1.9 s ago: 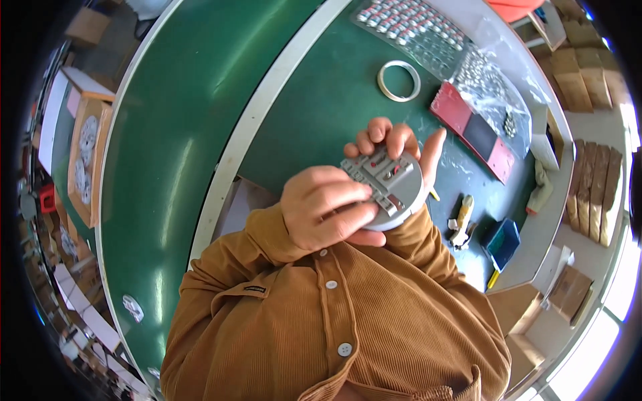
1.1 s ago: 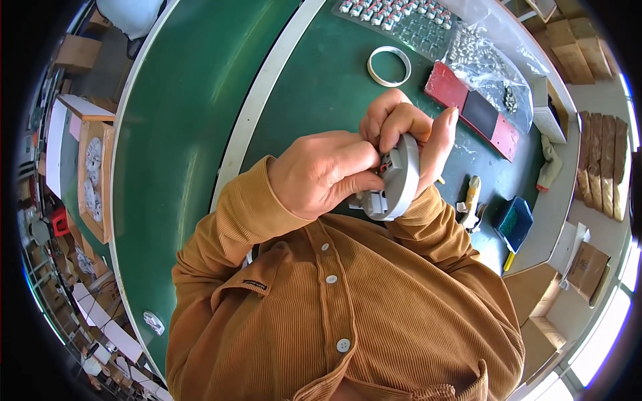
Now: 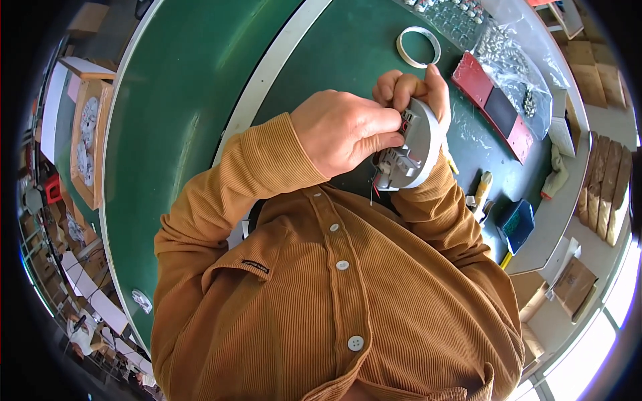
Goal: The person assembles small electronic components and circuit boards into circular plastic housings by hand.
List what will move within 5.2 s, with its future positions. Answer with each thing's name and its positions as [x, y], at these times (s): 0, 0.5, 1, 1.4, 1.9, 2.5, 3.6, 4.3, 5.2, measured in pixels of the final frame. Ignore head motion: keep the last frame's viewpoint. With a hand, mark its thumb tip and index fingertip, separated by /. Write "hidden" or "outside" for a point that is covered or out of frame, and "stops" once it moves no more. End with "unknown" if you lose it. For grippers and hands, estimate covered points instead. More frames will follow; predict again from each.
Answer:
round gray plastic housing: [409, 146] [404, 149] [408, 141] [375, 181] [387, 159] [369, 184] [195, 84] [126, 177] [126, 177]
left hand: [394, 143]/[374, 140] [390, 144]/[381, 148] [380, 135]/[370, 130] [396, 138]/[382, 141] [392, 129]/[373, 126] [391, 135]/[381, 132] [237, 116]/[202, 85] [226, 124]/[195, 112] [251, 111]/[217, 96]
right hand: [436, 80]/[404, 112] [432, 88]/[399, 124] [433, 84]/[400, 112] [417, 79]/[408, 103] [402, 53]/[383, 64] [391, 58]/[396, 85] [344, 63]/[319, 64] [338, 86]/[328, 83] [326, 52]/[318, 45]

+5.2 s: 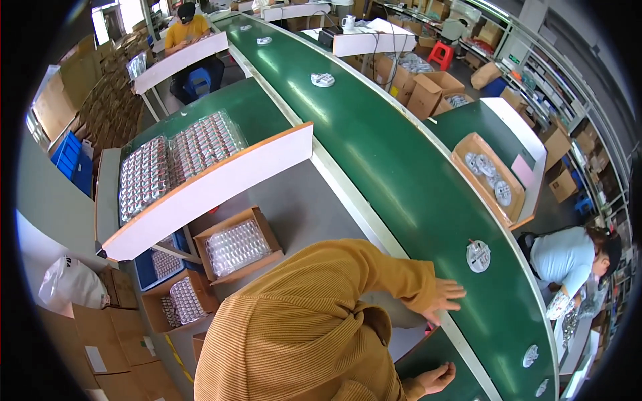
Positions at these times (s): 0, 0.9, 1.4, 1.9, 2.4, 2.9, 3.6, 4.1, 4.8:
round gray plastic housing: [530, 355] [530, 355] [530, 355] [530, 355] [530, 344] [486, 386] [438, 390] [433, 385] [444, 375]
small motor with wires: hidden hidden hidden hidden hidden hidden hidden outside [428, 395]
left hand: [437, 317]/[458, 302] [429, 325]/[449, 310] [432, 324]/[448, 306] [439, 319]/[460, 302] [513, 344]/[535, 328] [464, 349]/[470, 337] [392, 373]/[426, 376] [390, 373]/[423, 375] [408, 360]/[450, 363]
right hand: [447, 366]/[451, 362] [442, 377]/[445, 372] [441, 373]/[443, 369] [438, 361]/[443, 357] [439, 358]/[445, 355] [448, 358]/[467, 369] outside outside [422, 393]/[428, 395]

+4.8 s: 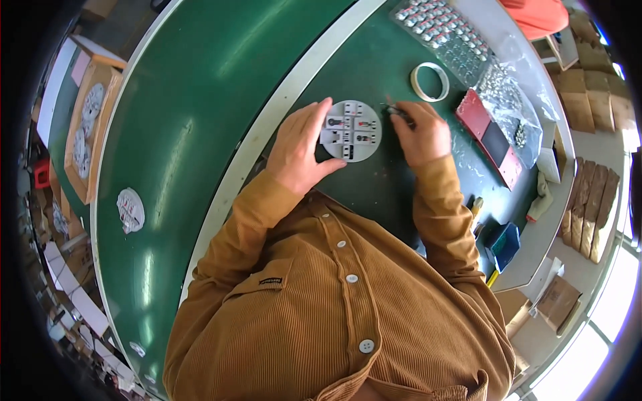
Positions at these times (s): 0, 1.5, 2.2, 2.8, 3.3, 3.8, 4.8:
round gray plastic housing: [351, 131] [354, 126] [354, 126] [354, 126] [354, 126] [353, 116] [360, 123]
glue tube with yellow nozzle: [436, 161] [436, 161] [430, 158] [426, 156] [358, 139] [344, 133] [375, 138]
small motor with wires: [392, 110] [327, 143] [338, 133] [341, 132] [338, 135] hidden hidden
left hand: [334, 161]/[328, 101] [327, 149]/[329, 136] [336, 140]/[336, 127] [338, 139]/[339, 125] [335, 141]/[339, 124] [336, 146]/[338, 115] [357, 144]/[366, 118]
right hand: [388, 123]/[391, 109] [489, 114]/[491, 109] [371, 137]/[367, 128] [423, 165]/[435, 140] [366, 151]/[358, 123] [364, 147]/[354, 124] [379, 148]/[373, 126]

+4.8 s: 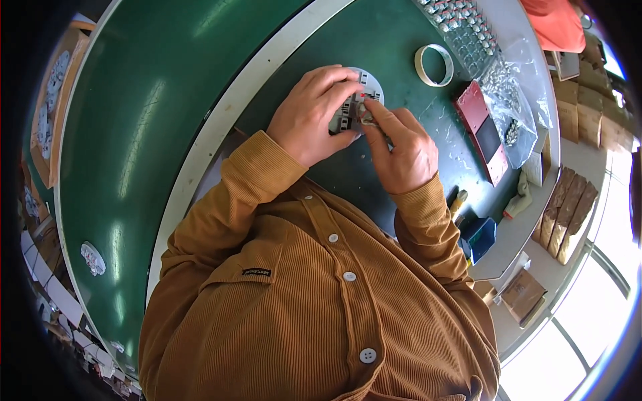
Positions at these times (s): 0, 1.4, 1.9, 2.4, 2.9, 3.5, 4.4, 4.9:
round gray plastic housing: [356, 100] [365, 96] [411, 135] [446, 140] [442, 130] [393, 146] [394, 169] [368, 111]
glue tube with yellow nozzle: [369, 118] [431, 138] stops
small motor with wires: hidden [334, 100] [367, 127] [391, 115] hidden hidden hidden hidden
left hand: [347, 122]/[362, 95] [331, 110]/[342, 86] [362, 141]/[370, 121] [404, 150]/[416, 126] [400, 137]/[409, 121] [377, 140]/[371, 135] [361, 153]/[362, 153] [336, 85]/[327, 91]
right hand: [372, 130]/[369, 105] [386, 115]/[405, 88] [459, 125]/[424, 74] [468, 144]/[461, 76] [460, 136]/[452, 73] [409, 112]/[382, 70] [400, 143]/[382, 101] [430, 106]/[388, 76]

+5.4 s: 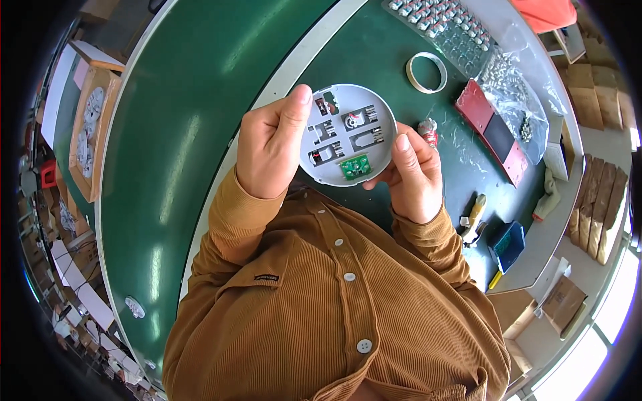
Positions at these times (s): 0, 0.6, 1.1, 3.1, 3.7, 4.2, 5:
round gray plastic housing: [347, 135] [348, 133] [351, 132] [172, 99] stops
round gray plastic housing: hidden hidden hidden [330, 87] [352, 134] [350, 131] [343, 131]
small motor with wires: hidden hidden hidden hidden [494, 55] [388, 84] [329, 135]
left hand: [302, 94]/[298, 142] [298, 88]/[301, 138] [298, 93]/[316, 132] [299, 52]/[290, 57] [321, 117]/[317, 120] [341, 166]/[333, 107] [335, 158]/[334, 106]
right hand: [397, 135]/[370, 123] [395, 132]/[368, 120] [398, 136]/[370, 122] [479, 57]/[484, 54] [480, 54]/[488, 53] [393, 93]/[389, 71] [351, 156]/[339, 125]

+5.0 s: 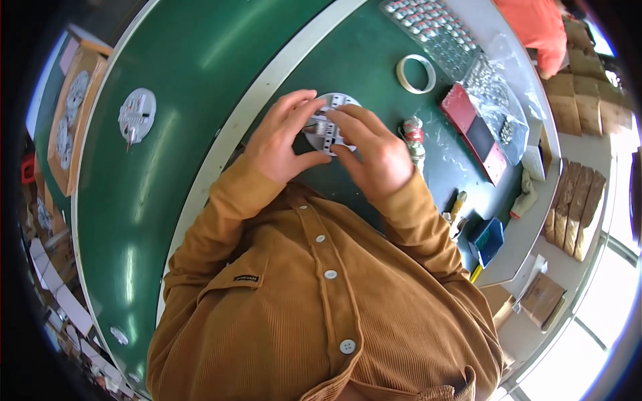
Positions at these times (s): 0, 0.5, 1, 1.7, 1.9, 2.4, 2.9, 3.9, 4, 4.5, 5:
round gray plastic housing: [334, 123] [341, 117] [341, 117] [341, 117] [341, 117] [341, 117] [341, 117] [341, 117] [341, 117] [336, 109] [339, 119]
glue tube with yellow nozzle: [414, 142] [414, 142] [414, 142] [414, 142] [414, 142] [414, 142] [404, 126] [333, 117] [328, 123] [327, 120] [399, 128]
small motor with wires: [319, 127] [313, 128] [318, 129] [329, 126] [329, 125] [329, 124] [328, 125] [319, 113] [316, 118] [318, 110] [329, 120]
left hand: [322, 151]/[326, 99] [306, 133]/[312, 120] [317, 138]/[320, 124] [322, 134]/[324, 122] [325, 133]/[326, 120] [324, 134]/[326, 121] [323, 129]/[324, 118] [319, 129]/[320, 112] [320, 126]/[320, 110] [321, 129]/[321, 106] [330, 124]/[333, 109]
right hand: [340, 148]/[331, 116] [479, 115]/[481, 115] [480, 121]/[482, 115] [358, 132]/[350, 119] [356, 133]/[349, 119] [363, 137]/[362, 113] [406, 136]/[415, 112] [337, 129]/[334, 116] [336, 127]/[334, 113] [337, 130]/[333, 115] [396, 134]/[397, 115]

